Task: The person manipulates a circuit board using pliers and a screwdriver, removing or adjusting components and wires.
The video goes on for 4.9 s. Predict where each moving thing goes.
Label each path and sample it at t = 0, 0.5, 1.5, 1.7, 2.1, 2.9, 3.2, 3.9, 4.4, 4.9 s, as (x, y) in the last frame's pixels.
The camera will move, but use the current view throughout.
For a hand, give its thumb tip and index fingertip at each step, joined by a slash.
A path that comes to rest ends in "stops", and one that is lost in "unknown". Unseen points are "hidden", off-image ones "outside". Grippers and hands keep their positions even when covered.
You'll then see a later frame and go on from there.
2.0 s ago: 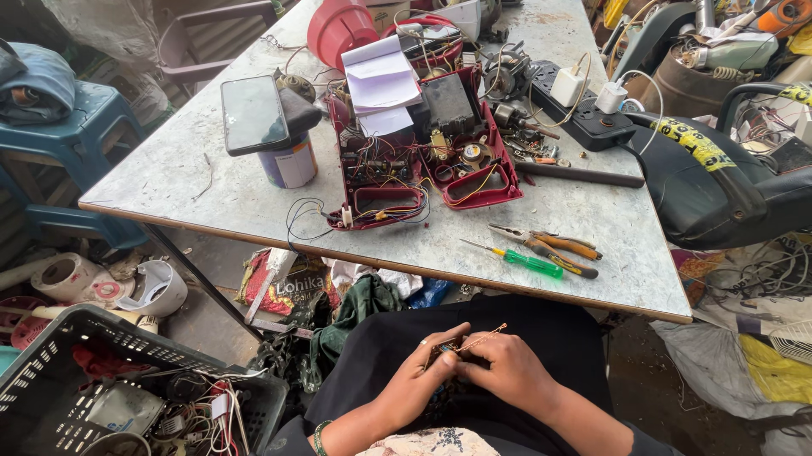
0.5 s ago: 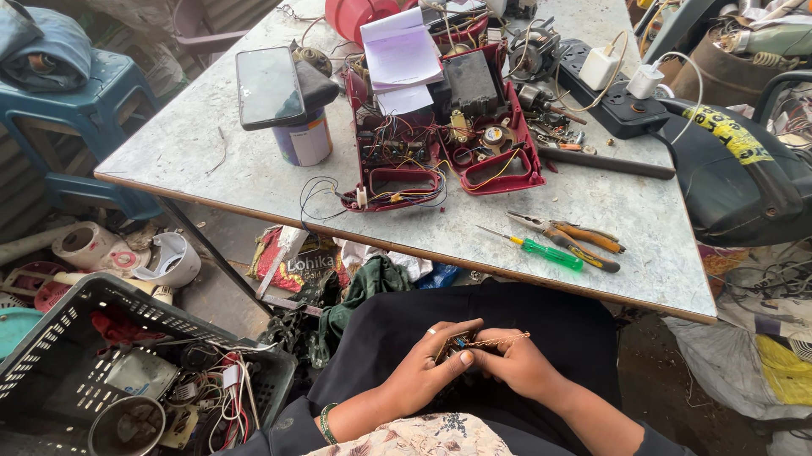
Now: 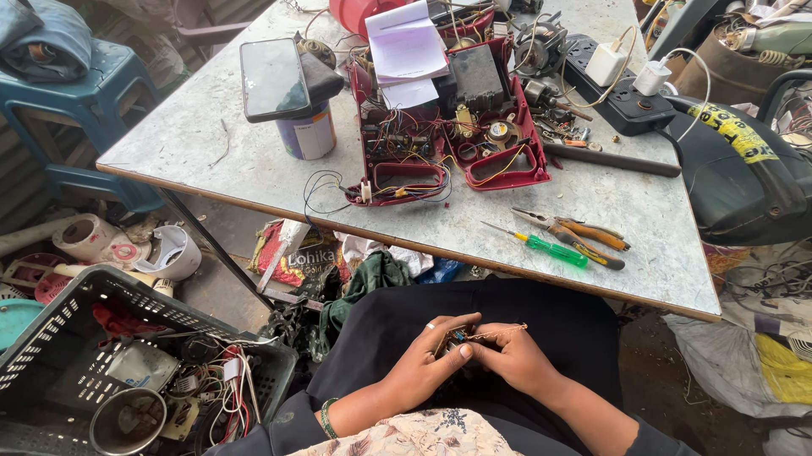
brown circuit board with twisted copper wires: (455, 339) (457, 340) (445, 358) (447, 350) (444, 343) (428, 330) (429, 336) (435, 337) (432, 329) (399, 326)
left hand: (469, 349)/(477, 317) (468, 348)/(476, 317) (456, 328)/(472, 335) (452, 329)/(466, 311) (470, 354)/(470, 309) (398, 277)/(447, 278) (416, 287)/(455, 291) (439, 317)/(454, 292) (455, 343)/(456, 290) (422, 338)/(414, 288)
right hand: (466, 347)/(463, 351) (465, 346)/(461, 348) (469, 344)/(464, 333) (462, 335)/(464, 323) (466, 345)/(464, 332) (476, 314)/(470, 301) (455, 326)/(456, 308) (449, 325)/(453, 316) (451, 328)/(450, 321) (418, 321)/(423, 320)

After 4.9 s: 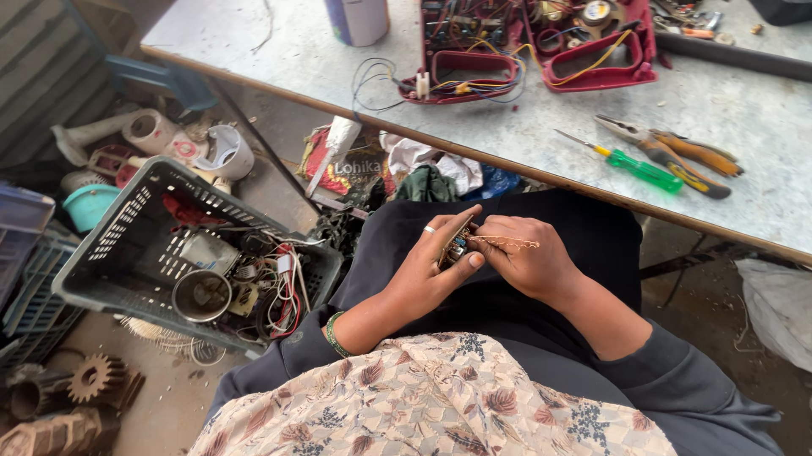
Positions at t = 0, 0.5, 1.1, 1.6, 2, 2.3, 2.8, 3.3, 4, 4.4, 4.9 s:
brown circuit board with twisted copper wires: (455, 246) (403, 250) (401, 251) (429, 249) (432, 227) (406, 231) (399, 254) (393, 262) (397, 261) (399, 260) (410, 264)
left hand: (481, 260)/(478, 208) (420, 258)/(412, 215) (417, 253)/(412, 216) (437, 267)/(433, 232) (431, 251)/(428, 215) (411, 247)/(409, 219) (393, 238)/(408, 222) (385, 230)/(414, 234) (390, 233)/(417, 230) (401, 239)/(422, 241) (409, 241)/(431, 250)
right hand: (476, 243)/(480, 243) (413, 255)/(420, 251) (416, 258)/(416, 243) (446, 249)/(441, 236) (453, 222)/(449, 218) (426, 236)/(423, 231) (405, 249)/(403, 241) (407, 253)/(407, 239) (409, 256)/(412, 238) (409, 255)/(413, 248) (429, 256)/(432, 268)

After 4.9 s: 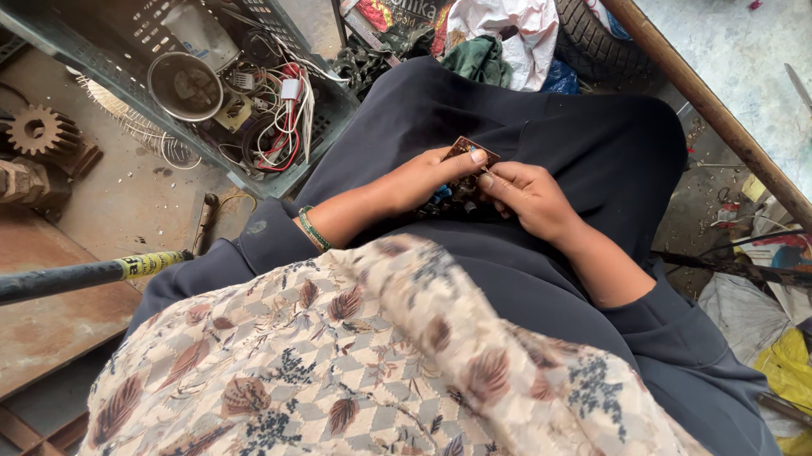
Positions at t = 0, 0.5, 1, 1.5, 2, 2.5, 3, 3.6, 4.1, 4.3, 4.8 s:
brown circuit board with twisted copper wires: (459, 181) (473, 177) (474, 192) (454, 180) (470, 176) (462, 179) (462, 192) (472, 192) (468, 190) (423, 168) (442, 181)
left hand: (477, 154)/(492, 173) (490, 164)/(489, 182) (494, 189)/(496, 201) (474, 152)/(487, 166) (487, 173)/(486, 168) (480, 172)/(479, 170) (483, 187)/(485, 193) (492, 186)/(497, 195) (485, 179)/(488, 188) (449, 131)/(466, 150) (465, 153)/(477, 164)
right hand: (486, 179)/(481, 193) (486, 182)/(483, 180) (492, 209)/(491, 213) (506, 195)/(499, 195) (485, 179)/(497, 188) (482, 187)/(487, 179) (485, 207)/(494, 205) (500, 213)/(509, 212) (506, 221)/(516, 220) (541, 218)/(541, 222) (488, 192)/(494, 182)

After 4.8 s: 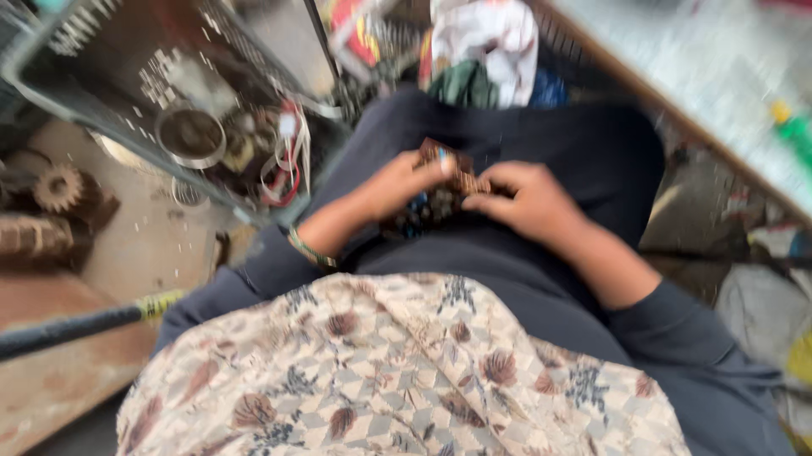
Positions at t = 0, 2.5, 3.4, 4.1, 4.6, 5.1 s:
brown circuit board with twisted copper wires: (431, 193) (473, 155) (462, 181) (253, 138) (453, 162) (493, 166)
right hand: (475, 199)/(481, 189) (510, 160)/(503, 176) (500, 170)/(493, 168) (567, 189)/(560, 177) (534, 148)/(530, 120) (564, 157)/(576, 109)

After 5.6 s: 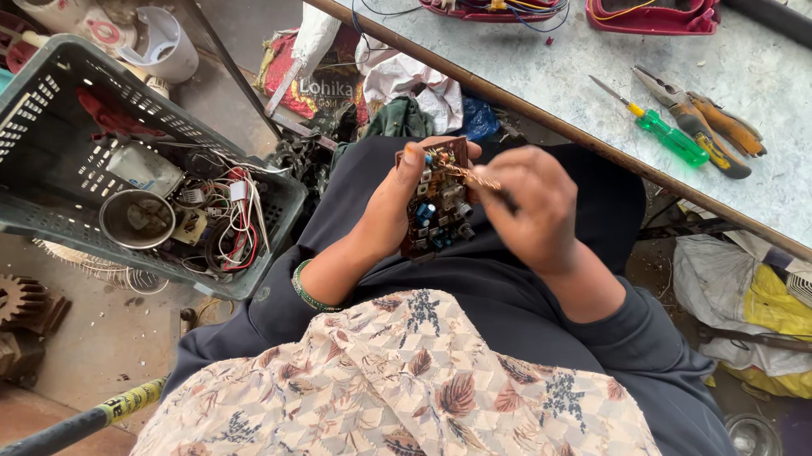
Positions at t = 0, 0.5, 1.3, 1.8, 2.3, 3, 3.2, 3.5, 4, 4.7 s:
brown circuit board with twisted copper wires: (438, 199) (444, 201) (436, 193) (442, 194) (459, 209) (475, 228) (474, 224) (463, 211) (460, 198) (463, 199)
left hand: (412, 148)/(471, 150) (410, 134)/(483, 155) (401, 132)/(472, 141) (427, 148)/(474, 139) (450, 163)/(501, 162) (486, 166)/(534, 220) (478, 159)/(532, 206) (466, 151)/(517, 174) (463, 155)/(501, 148) (452, 148)/(501, 148)
right hand: (475, 182)/(477, 170) (484, 188)/(492, 179) (540, 169)/(542, 164) (504, 194)/(499, 161) (579, 147)/(555, 160) (628, 128)/(602, 142) (628, 154)/(601, 134) (566, 148)/(575, 133) (522, 177)/(525, 164) (571, 205)/(553, 174)

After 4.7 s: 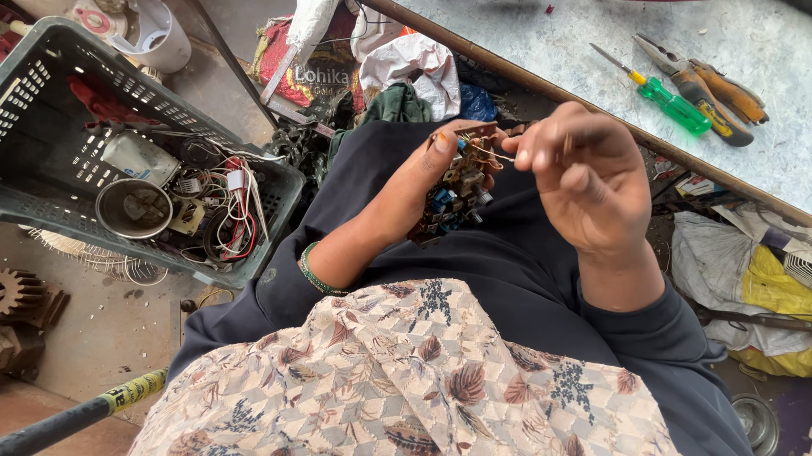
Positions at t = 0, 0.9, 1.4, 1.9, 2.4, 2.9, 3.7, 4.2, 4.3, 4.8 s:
brown circuit board with twisted copper wires: (457, 185) (465, 204) (472, 220) (458, 208) (455, 235) (454, 232) (454, 195) (456, 197) (458, 201) (455, 188)
left hand: (444, 132)/(496, 132) (456, 144)/(514, 160) (480, 153)/(532, 216) (451, 129)/(516, 188) (479, 171)/(516, 216) (470, 158)/(501, 225) (427, 109)/(508, 166) (423, 110)/(505, 155) (434, 116)/(510, 165) (418, 106)/(507, 156)
right hand: (567, 188)/(549, 156) (634, 138)/(600, 159) (622, 88)/(596, 122) (529, 139)/(562, 87) (505, 207)/(488, 182) (480, 176)/(479, 177) (539, 142)/(542, 132) (498, 163)/(502, 156) (502, 160)/(509, 157) (703, 111)/(708, 87)

